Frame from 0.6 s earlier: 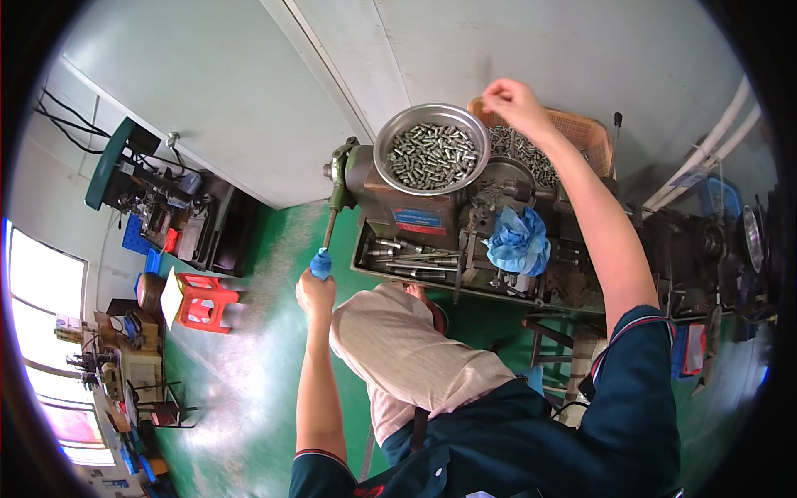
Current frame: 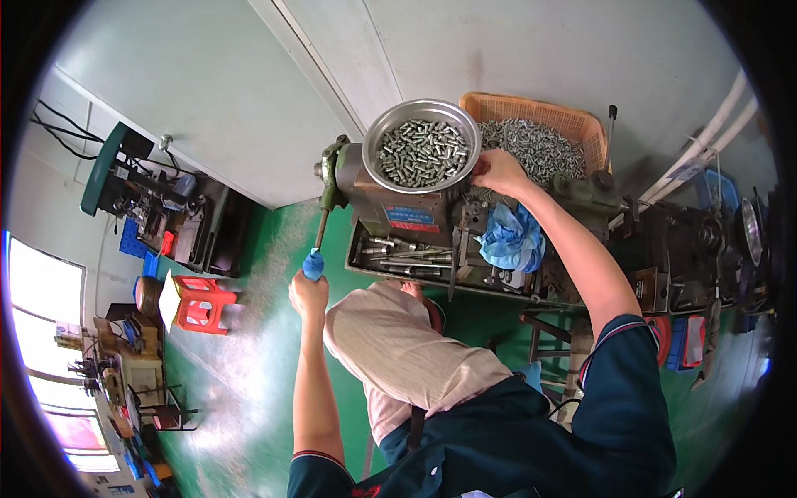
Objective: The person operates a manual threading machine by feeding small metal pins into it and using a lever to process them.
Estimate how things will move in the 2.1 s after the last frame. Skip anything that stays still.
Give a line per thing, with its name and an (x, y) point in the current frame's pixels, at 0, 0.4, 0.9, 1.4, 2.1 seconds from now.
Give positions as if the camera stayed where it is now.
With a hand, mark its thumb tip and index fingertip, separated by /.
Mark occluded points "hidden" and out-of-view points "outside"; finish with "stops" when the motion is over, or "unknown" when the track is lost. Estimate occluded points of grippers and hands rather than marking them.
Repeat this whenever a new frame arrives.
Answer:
lever with blue-wrapped handle: (316, 251) (316, 253) (317, 254) (311, 253) (294, 248)
metal lever with black grip: (613, 117) (613, 117) (613, 117) (613, 117) (637, 164)
left hand: (318, 278)/(312, 276) (319, 277)/(312, 277) (318, 278)/(313, 276) (311, 276)/(306, 273) (288, 267)/(287, 266)

